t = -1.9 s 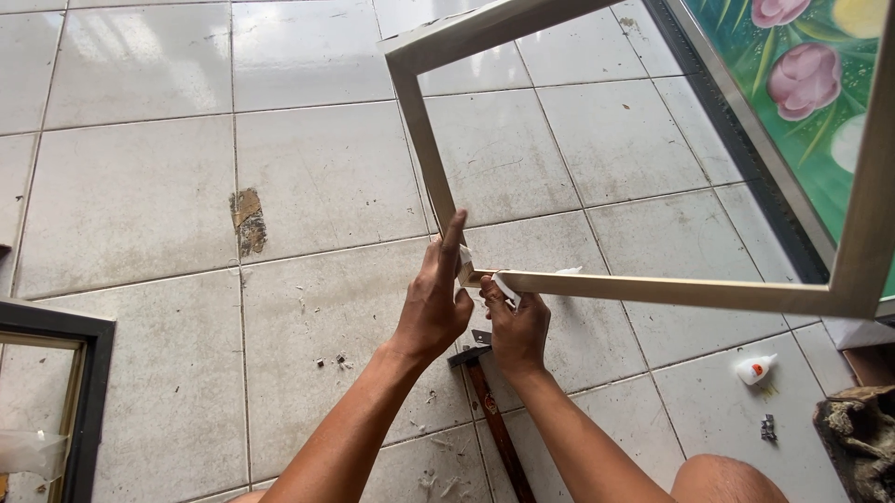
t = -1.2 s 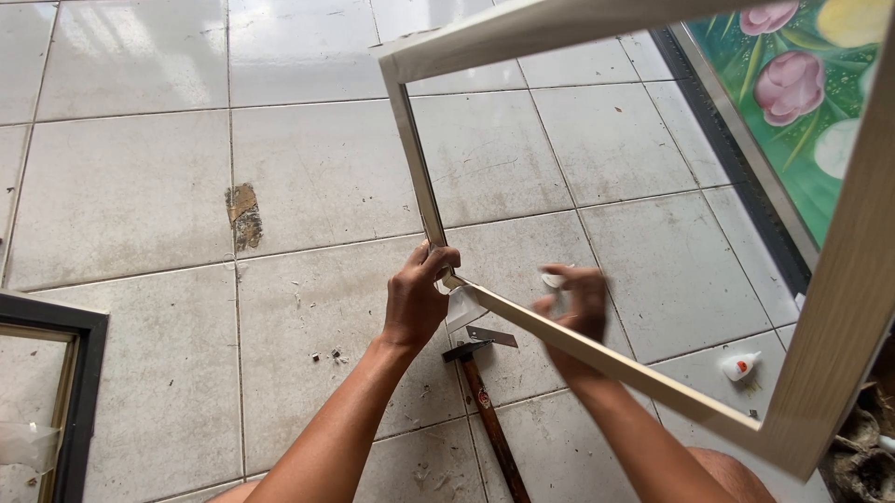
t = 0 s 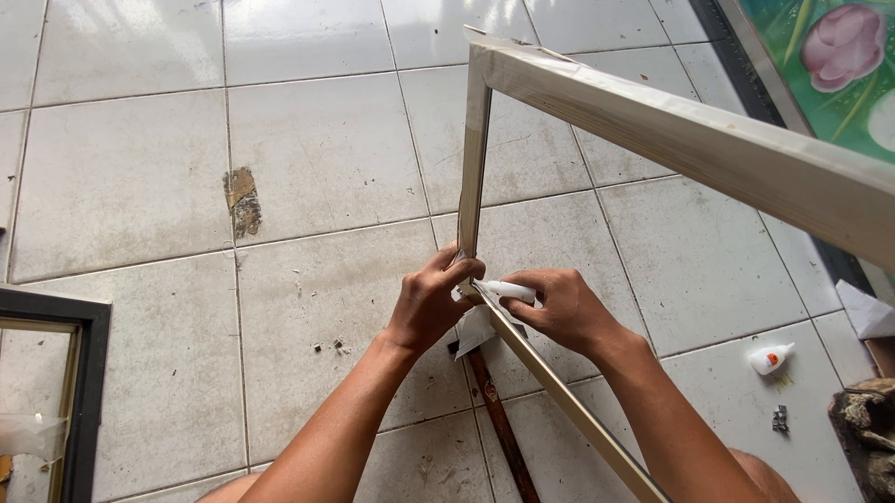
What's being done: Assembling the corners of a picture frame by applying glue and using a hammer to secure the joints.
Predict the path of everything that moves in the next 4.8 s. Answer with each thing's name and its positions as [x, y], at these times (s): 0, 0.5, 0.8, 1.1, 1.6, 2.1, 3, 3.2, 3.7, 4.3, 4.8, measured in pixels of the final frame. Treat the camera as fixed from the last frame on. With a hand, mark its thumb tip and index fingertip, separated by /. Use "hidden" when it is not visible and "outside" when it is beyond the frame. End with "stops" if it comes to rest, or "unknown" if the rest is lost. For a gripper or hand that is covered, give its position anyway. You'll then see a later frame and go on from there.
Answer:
rectangular picture frame, cream front and dark back: [664, 307] [666, 309] [668, 308] [668, 308] [666, 282] [655, 214] [572, 157] [564, 158] [537, 171] [533, 158] [561, 117]
small white glue bottle: [510, 292] [510, 293] [510, 293] [510, 293] [543, 273] [559, 267] stops
left hand: [482, 295]/[482, 274] [482, 296]/[483, 274] [483, 296]/[482, 274] [482, 296]/[482, 274] [479, 291]/[480, 270] [466, 273]/[472, 259] [479, 241]/[476, 236] [481, 247]/[475, 241] [491, 247]/[477, 247] [494, 258]/[477, 243] [486, 266]/[474, 241]
right hand: [510, 304]/[498, 290] [506, 306]/[497, 295] [506, 307]/[496, 294] [504, 306]/[496, 294] [524, 282]/[526, 267] [571, 281]/[597, 242] [590, 249]/[570, 248] [588, 242]/[568, 244] [585, 234]/[575, 250] [586, 232]/[578, 251] [593, 232]/[580, 238]

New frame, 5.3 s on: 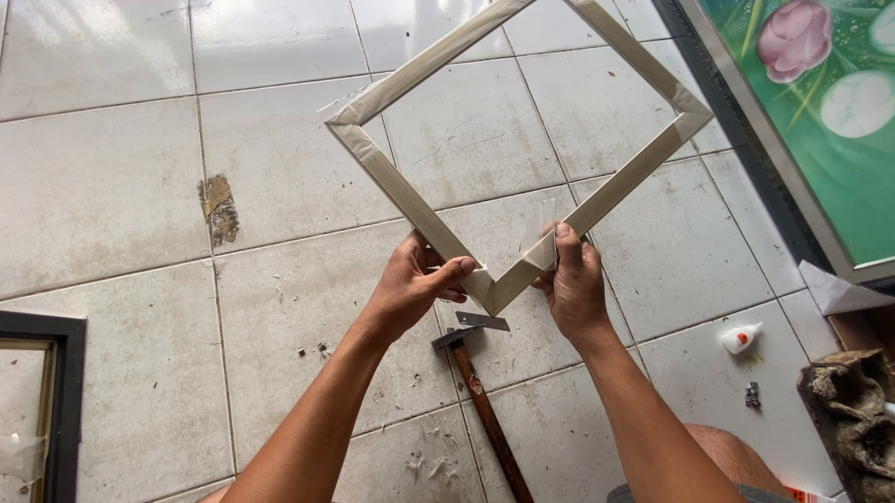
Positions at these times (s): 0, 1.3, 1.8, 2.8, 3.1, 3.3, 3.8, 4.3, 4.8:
rectangular picture frame, cream front and dark back: [520, 133] [524, 129] [523, 135] [350, 103] [398, 159] stops
small white glue bottle: [537, 260] [537, 260] [537, 260] [537, 260] [537, 260] [537, 260] [514, 279] [520, 288] [520, 288]
left hand: [467, 261]/[454, 245] [472, 246]/[470, 233] [494, 265]/[473, 248] [421, 203]/[409, 192] [399, 211]/[398, 212] [391, 216]/[389, 216] [378, 221]/[375, 220] stops
right hand: [562, 224]/[548, 236] [577, 209]/[571, 217] [581, 212]/[572, 216] [425, 229]/[428, 209] [550, 228]/[576, 198] [555, 276]/[571, 239] [504, 293]/[506, 298] [508, 298]/[510, 298] [510, 296]/[511, 294]

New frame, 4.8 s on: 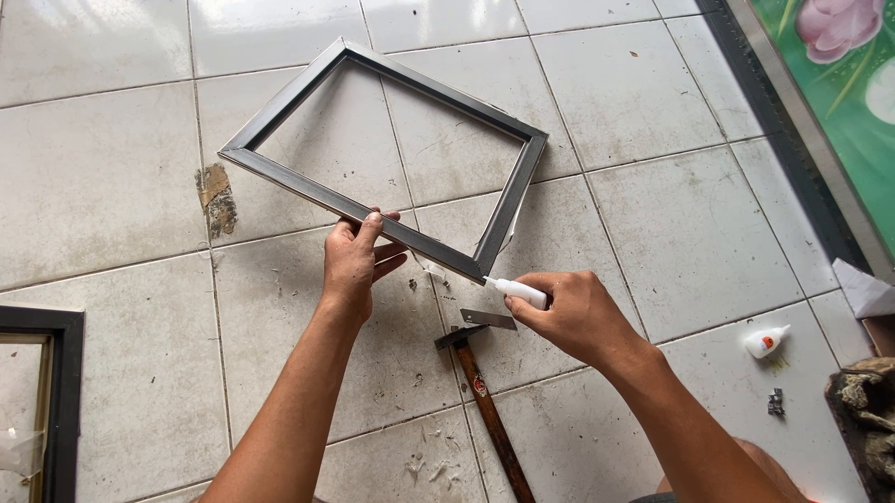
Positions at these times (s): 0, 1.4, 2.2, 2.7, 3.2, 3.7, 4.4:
rectangular picture frame, cream front and dark back: [392, 156] [385, 147] [518, 63] [380, 112] [373, 129] [371, 130] [395, 154]
small white glue bottle: [520, 292] [578, 254] [569, 262] stops
left hand: [374, 218]/[373, 216] [373, 208]/[371, 204] [334, 173]/[353, 190] [287, 188]/[322, 208] [286, 190]/[320, 208] [282, 195]/[321, 210] [325, 187]/[345, 192]
right hand: [510, 301]/[511, 297] [568, 266]/[574, 249] [545, 111]/[511, 110] [474, 156]/[437, 162] [477, 162]/[444, 179] [478, 161]/[444, 180] [474, 203]/[472, 198]

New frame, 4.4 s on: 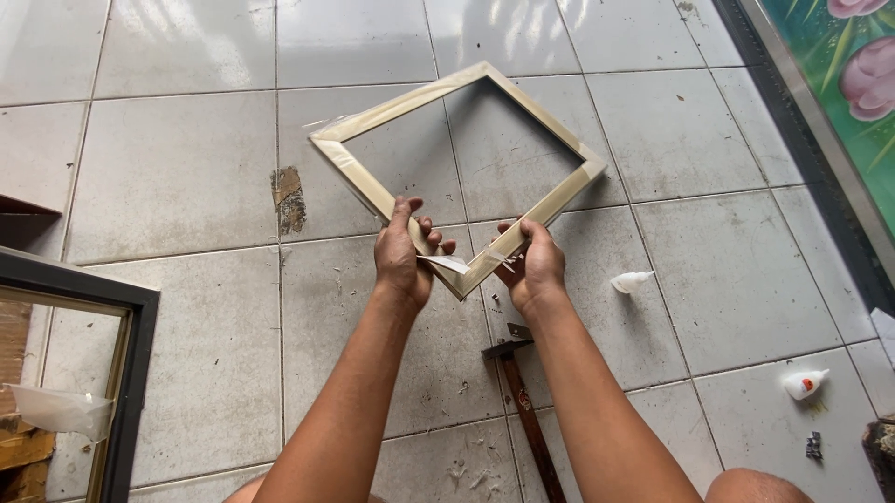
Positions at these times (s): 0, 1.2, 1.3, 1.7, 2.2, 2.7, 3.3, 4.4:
rectangular picture frame, cream front and dark back: [461, 170] [527, 87] [552, 57] [467, 113] [489, 120] [497, 161] [439, 111] [504, 138]
left hand: [399, 194]/[414, 201] [497, 226]/[486, 159] [502, 212]/[490, 157] [473, 199]/[467, 195] [451, 209]/[451, 201] [345, 196]/[398, 196] [452, 203]/[459, 192] [450, 247]/[445, 229]
right hand: [528, 223]/[525, 218] [540, 211]/[543, 194] [543, 203]/[548, 189] [529, 225]/[520, 197] [556, 219]/[522, 224] [625, 190]/[603, 209] [523, 219]/[505, 226] [576, 201]/[574, 208]

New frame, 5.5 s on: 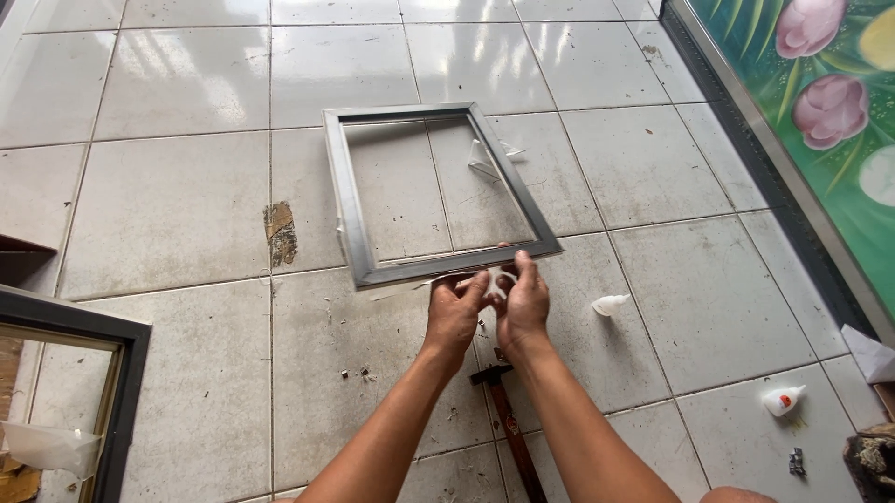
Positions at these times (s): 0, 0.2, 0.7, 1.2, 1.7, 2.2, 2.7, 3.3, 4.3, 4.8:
rectangular picture frame, cream front and dark back: [434, 189] [475, 175] [475, 189] [484, 189] [476, 179] [448, 89] [447, 163] [432, 178] [469, 88] [356, 147]
left hand: [484, 286]/[470, 276] [465, 291]/[467, 282] [425, 235]/[433, 230] [449, 252]/[450, 243] [463, 258]/[448, 226] [385, 227]/[397, 245] [407, 231]/[418, 233] [471, 269]/[435, 247] [451, 214]/[452, 179] [397, 222]/[395, 223]
right hand: [523, 250]/[508, 258] [573, 241]/[554, 237] [588, 237]/[565, 232] [531, 253]/[514, 258] [528, 251]/[517, 275] [497, 207]/[494, 215] [450, 267]/[458, 260] [502, 251]/[489, 252] [451, 226]/[459, 208] [424, 272]/[432, 256]

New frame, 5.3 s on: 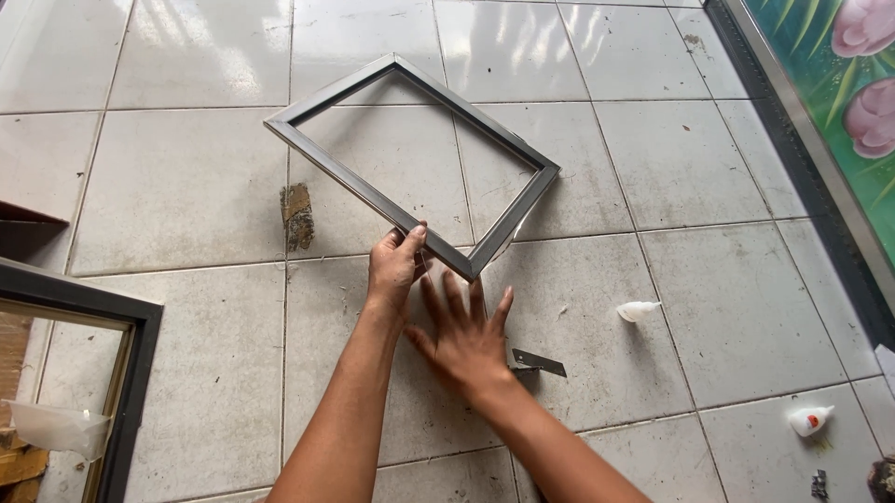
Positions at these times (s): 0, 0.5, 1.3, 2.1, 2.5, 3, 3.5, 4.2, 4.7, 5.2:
wooden-handled hammer: [523, 374] [523, 374] [523, 374] [523, 374] [523, 374] [523, 374] [532, 459] [518, 294] [500, 297] [502, 290]
small metal corner nail: [456, 314] [456, 314] [484, 258] [475, 265] [473, 266] [472, 267] [463, 266] hidden hidden hidden
left hand: [422, 231]/[422, 227] [431, 245]/[417, 242] [438, 305]/[473, 272] [431, 310]/[464, 277] [432, 310]/[465, 277] [434, 311]/[465, 276] [438, 325]/[461, 287] [449, 324]/[460, 277] [445, 319]/[465, 275] [442, 318]/[463, 276]
right hand: [407, 327]/[426, 285] [439, 340]/[432, 331] [489, 255]/[489, 255] [479, 262]/[480, 260] [478, 264]/[478, 261] [479, 262]/[480, 260] [497, 359]/[535, 383] [514, 308]/[516, 261] [500, 307]/[489, 260] [497, 300]/[488, 250]

